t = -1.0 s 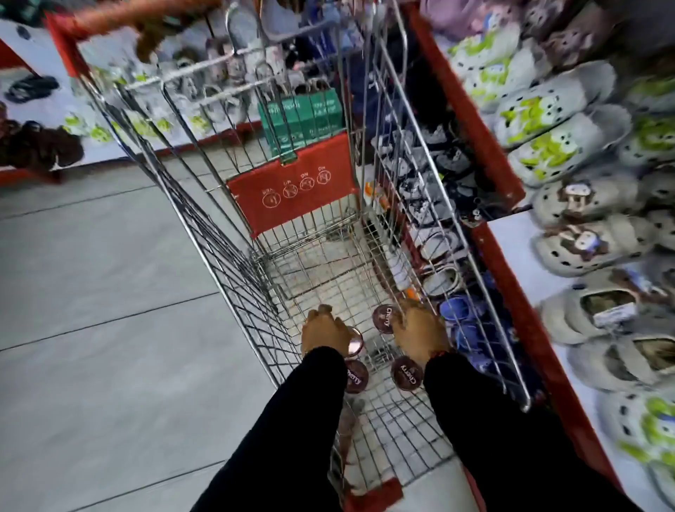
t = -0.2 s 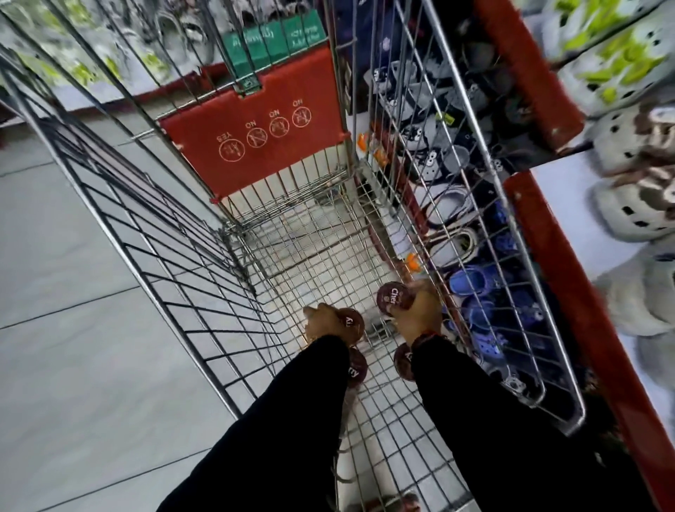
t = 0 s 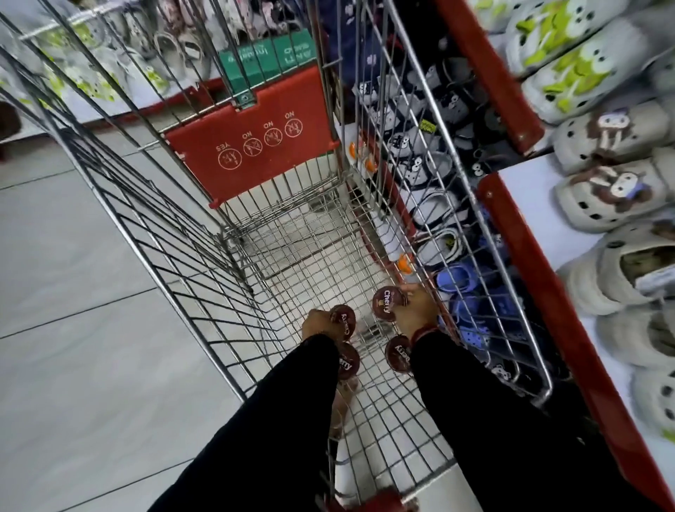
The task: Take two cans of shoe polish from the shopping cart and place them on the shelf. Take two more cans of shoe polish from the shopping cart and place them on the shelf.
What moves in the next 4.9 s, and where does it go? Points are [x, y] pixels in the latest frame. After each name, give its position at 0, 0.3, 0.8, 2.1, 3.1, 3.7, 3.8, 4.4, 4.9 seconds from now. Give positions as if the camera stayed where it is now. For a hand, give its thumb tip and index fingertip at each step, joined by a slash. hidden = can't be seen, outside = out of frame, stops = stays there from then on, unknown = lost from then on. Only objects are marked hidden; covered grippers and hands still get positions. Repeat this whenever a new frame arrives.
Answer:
round maroon Cherry shoe polish tin: [341, 321] [344, 313] [581, 410] hidden hidden hidden hidden hidden hidden
round maroon Cherry shoe polish tin: [389, 303] [400, 310] outside hidden hidden hidden hidden hidden hidden
left hand: [342, 322]/[334, 323] [346, 318]/[337, 317] [567, 421]/[550, 442] unknown
right hand: [394, 306]/[398, 293] [410, 309]/[414, 292] outside unknown

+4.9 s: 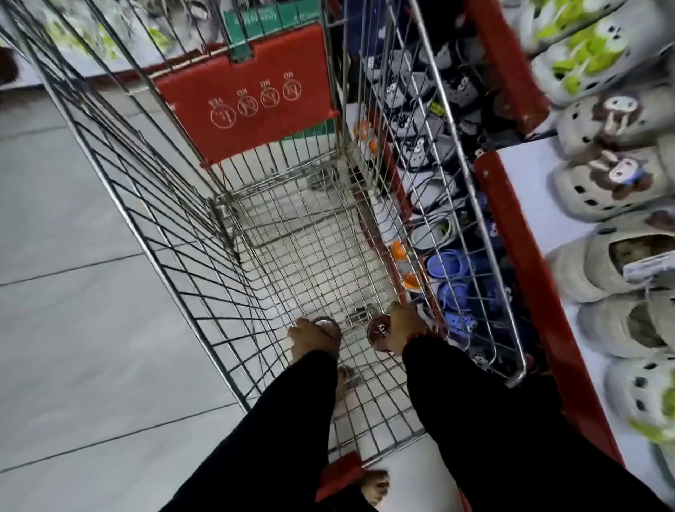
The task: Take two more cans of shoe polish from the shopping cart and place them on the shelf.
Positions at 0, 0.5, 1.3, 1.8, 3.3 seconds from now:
round maroon Cherry shoe polish tin: [326, 330] [330, 324] outside hidden hidden
left hand: [332, 326]/[307, 328] [325, 329]/[311, 332] outside unknown
right hand: [375, 347]/[393, 314] [393, 319]/[400, 307] unknown

